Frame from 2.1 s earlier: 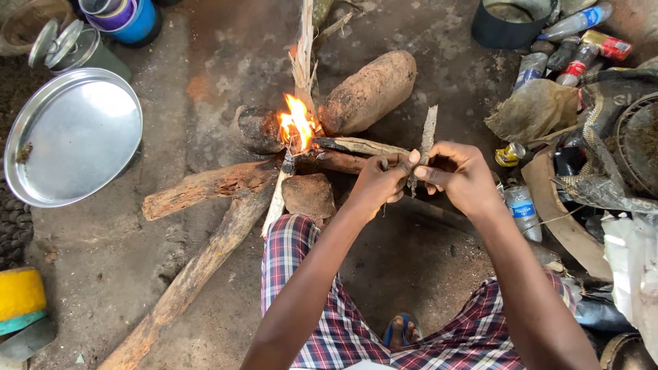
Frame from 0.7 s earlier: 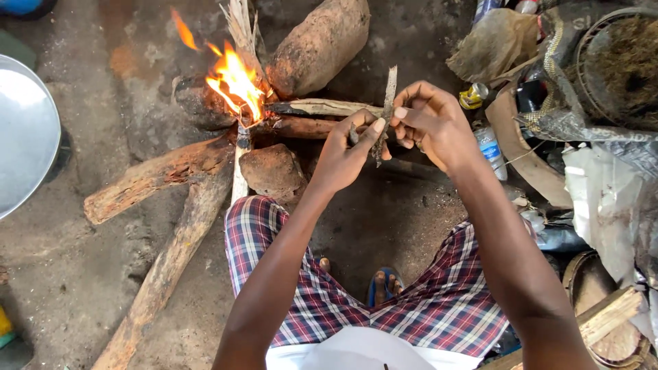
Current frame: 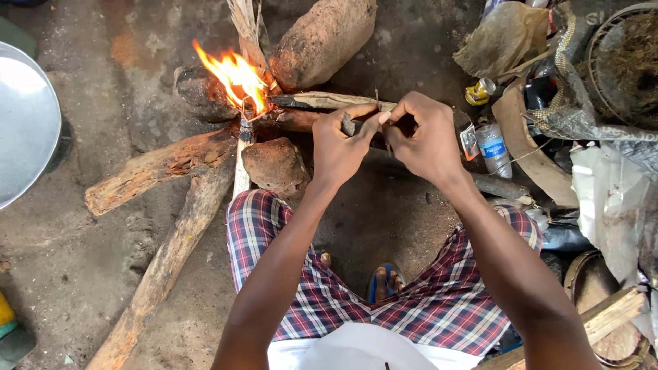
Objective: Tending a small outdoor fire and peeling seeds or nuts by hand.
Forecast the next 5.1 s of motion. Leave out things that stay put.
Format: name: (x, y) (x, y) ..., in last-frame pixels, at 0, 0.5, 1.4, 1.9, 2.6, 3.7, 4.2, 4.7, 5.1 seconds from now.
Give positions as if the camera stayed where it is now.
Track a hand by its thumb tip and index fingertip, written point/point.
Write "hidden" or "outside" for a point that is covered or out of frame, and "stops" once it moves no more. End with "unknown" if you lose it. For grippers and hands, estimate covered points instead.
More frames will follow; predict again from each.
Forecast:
long grey bark strip: (380, 118) (383, 119) (376, 147) (375, 139) (373, 122) (391, 112) (381, 101) (361, 110) (346, 133)
dark flat bark piece: (347, 125) (352, 124) (346, 122) (349, 116) (349, 123) (361, 137) (349, 125) (341, 124) (344, 164)
left hand: (379, 117)/(372, 105) (382, 116)/(379, 106) (384, 135)/(371, 138) (380, 128)/(365, 133) (378, 116)/(370, 124) (382, 123)/(386, 123) (373, 111)/(375, 117) (365, 121)/(364, 117) (314, 113)/(323, 115)
right hand: (391, 124)/(396, 119) (385, 123)/(391, 120) (407, 137)/(390, 125) (401, 133)/(385, 116) (387, 122)/(389, 121) (409, 116)/(391, 114) (428, 105)/(420, 108) (366, 127)/(369, 127) (359, 137)/(359, 132)

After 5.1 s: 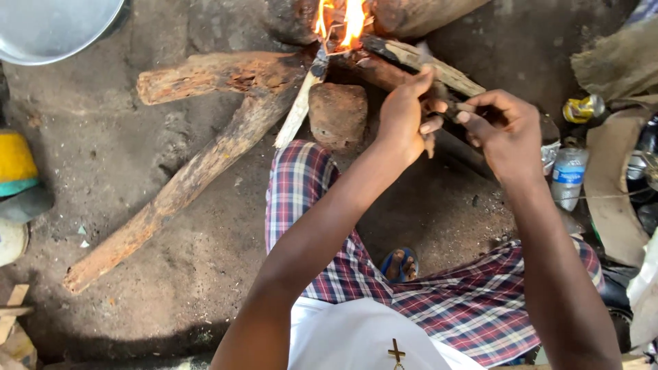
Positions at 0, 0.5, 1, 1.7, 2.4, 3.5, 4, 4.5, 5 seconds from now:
long grey bark strip: (448, 106) (428, 61) (364, 49) hidden hidden hidden hidden hidden hidden
dark flat bark piece: (429, 139) (433, 151) (438, 163) (431, 150) (430, 93) (483, 109) (487, 116) (486, 115) (490, 102)
left hand: (421, 69)/(429, 75) (433, 60)/(414, 70) (453, 91)/(452, 99) (449, 79)/(442, 96) (425, 53)/(435, 72) (484, 109)/(478, 109) (484, 112)/(481, 115) (480, 115)/(471, 118) (490, 105)/(483, 103)
right hand: (462, 115)/(464, 110) (452, 106)/(451, 98) (373, 65)/(373, 64) (400, 65)/(399, 70) (437, 91)/(435, 97) (486, 133)/(493, 115) (488, 129)/(494, 112) (487, 132)/(490, 112) (482, 129)/(495, 108)

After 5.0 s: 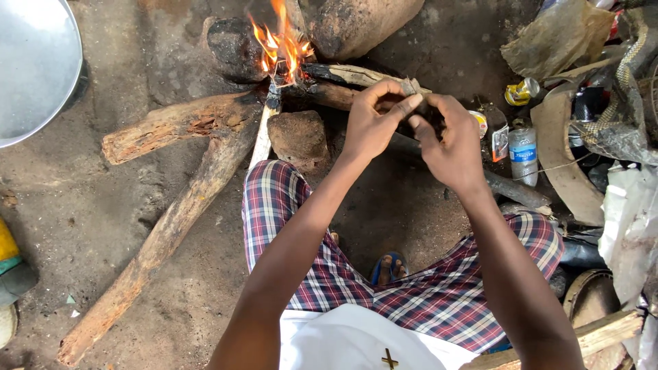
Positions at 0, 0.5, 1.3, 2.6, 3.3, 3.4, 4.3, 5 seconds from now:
dark flat bark piece: (415, 97) (410, 100) (411, 103) (418, 108) (419, 114) (421, 115) (419, 103) (430, 110)
thin bark sliver: hidden hidden hidden hidden (432, 95) (437, 93) (446, 87) (449, 108)
left hand: (417, 99)/(412, 98) (413, 95)/(406, 100) (414, 100)/(412, 102) (416, 109)/(408, 108) (412, 98)/(419, 104) (414, 99)/(420, 105) (417, 91)/(419, 101) (432, 94)/(431, 108)
right hand: (414, 121)/(420, 101) (423, 128)/(421, 121) (421, 126)/(421, 112) (421, 124)/(433, 125) (425, 117)/(437, 122) (429, 114)/(439, 119) (429, 109)/(441, 116) (425, 127)/(418, 125)

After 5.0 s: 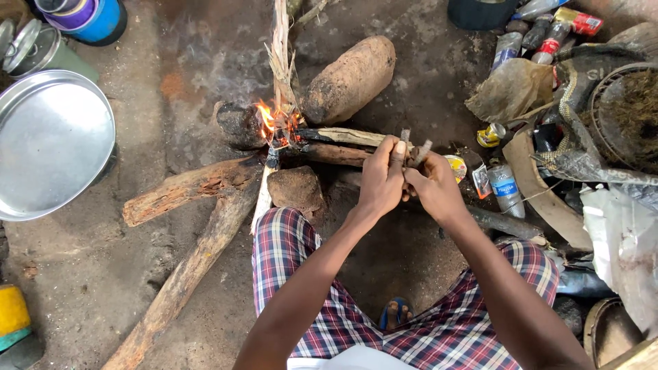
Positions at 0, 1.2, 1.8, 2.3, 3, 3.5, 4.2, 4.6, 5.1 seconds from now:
dark flat bark piece: (407, 156) (403, 157) (401, 153) (399, 155) (400, 179) (394, 150) hidden hidden hidden
thin bark sliver: (423, 153) (414, 142) hidden hidden hidden hidden hidden (305, 132) (286, 140)
left hand: (405, 143)/(407, 155) (395, 146)/(396, 143) (406, 139)/(404, 151) (393, 136)/(393, 153) (410, 169)/(404, 173) (383, 131)/(382, 149) (402, 154)/(372, 136) (404, 138)/(370, 120) (379, 136)/(357, 126)
right hand: (405, 171)/(400, 169) (406, 159)/(418, 158) (406, 156)/(406, 158) (404, 166)/(410, 169) (402, 195)/(406, 189) (411, 165)/(408, 156) (404, 146)/(383, 148) (322, 154)/(323, 150) (310, 148)/(310, 147)

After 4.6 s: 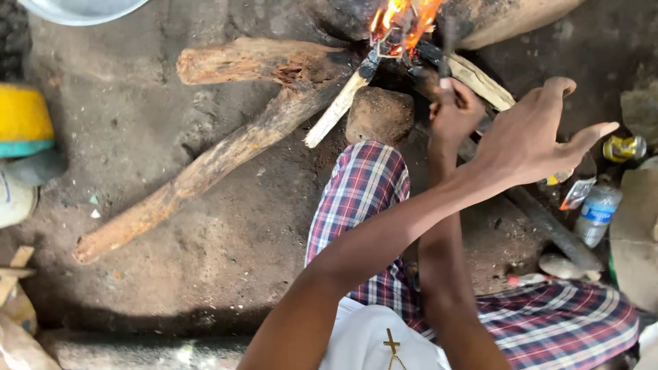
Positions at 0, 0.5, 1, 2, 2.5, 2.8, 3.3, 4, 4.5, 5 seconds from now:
dark flat bark piece: hidden hidden (516, 61) (525, 85) (519, 82) (528, 75) (463, 99) (389, 73) (384, 58) (421, 68)
thin bark sliver: (446, 49) (407, 47) (401, 45) (401, 45) (401, 45) (401, 45) hidden hidden hidden hidden
left hand: (611, 131)/(559, 77) (557, 105)/(518, 72) (527, 68)/(537, 56) (525, 53)/(541, 60) (520, 52)/(523, 56) (515, 54)/(514, 68) (424, 56)/(424, 50) (286, 11)/(305, 39) (302, 4)/(304, 27) (302, 1)/(309, 22)
right hand: (441, 85)/(442, 79) (423, 68)/(423, 67) (475, 81)/(468, 79) (544, 88)/(528, 101) (536, 97)/(535, 98) (545, 93)/(542, 100) (456, 97)/(460, 89) (398, 79)/(400, 76) (393, 69)/(394, 66) (432, 81)/(435, 75)

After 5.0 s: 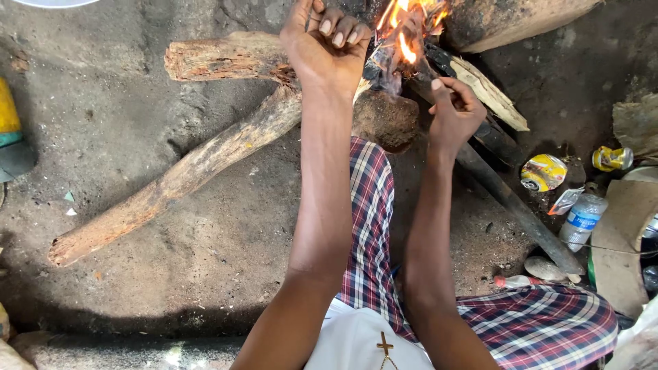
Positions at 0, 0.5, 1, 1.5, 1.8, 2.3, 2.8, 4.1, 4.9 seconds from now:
dark flat bark piece: (426, 70) (401, 82) (414, 77) (408, 76) (407, 76) (436, 64) (422, 72) (407, 79) hidden
left hand: outside/(314, 19) outside/(312, 17) outside/(315, 16) outside/(306, 6) outside/(313, 7) (315, 29)/(322, 53) (286, 34)/(300, 56) (309, 30)/(321, 49) (352, 22)/(363, 43)
right hand: (436, 84)/(439, 78) (421, 93)/(424, 91) (436, 85)/(437, 82) (427, 91)/(430, 87) (427, 91)/(431, 86) (449, 89)/(456, 79) (435, 90)/(436, 86) (417, 90)/(417, 93) (566, 101)/(562, 124)

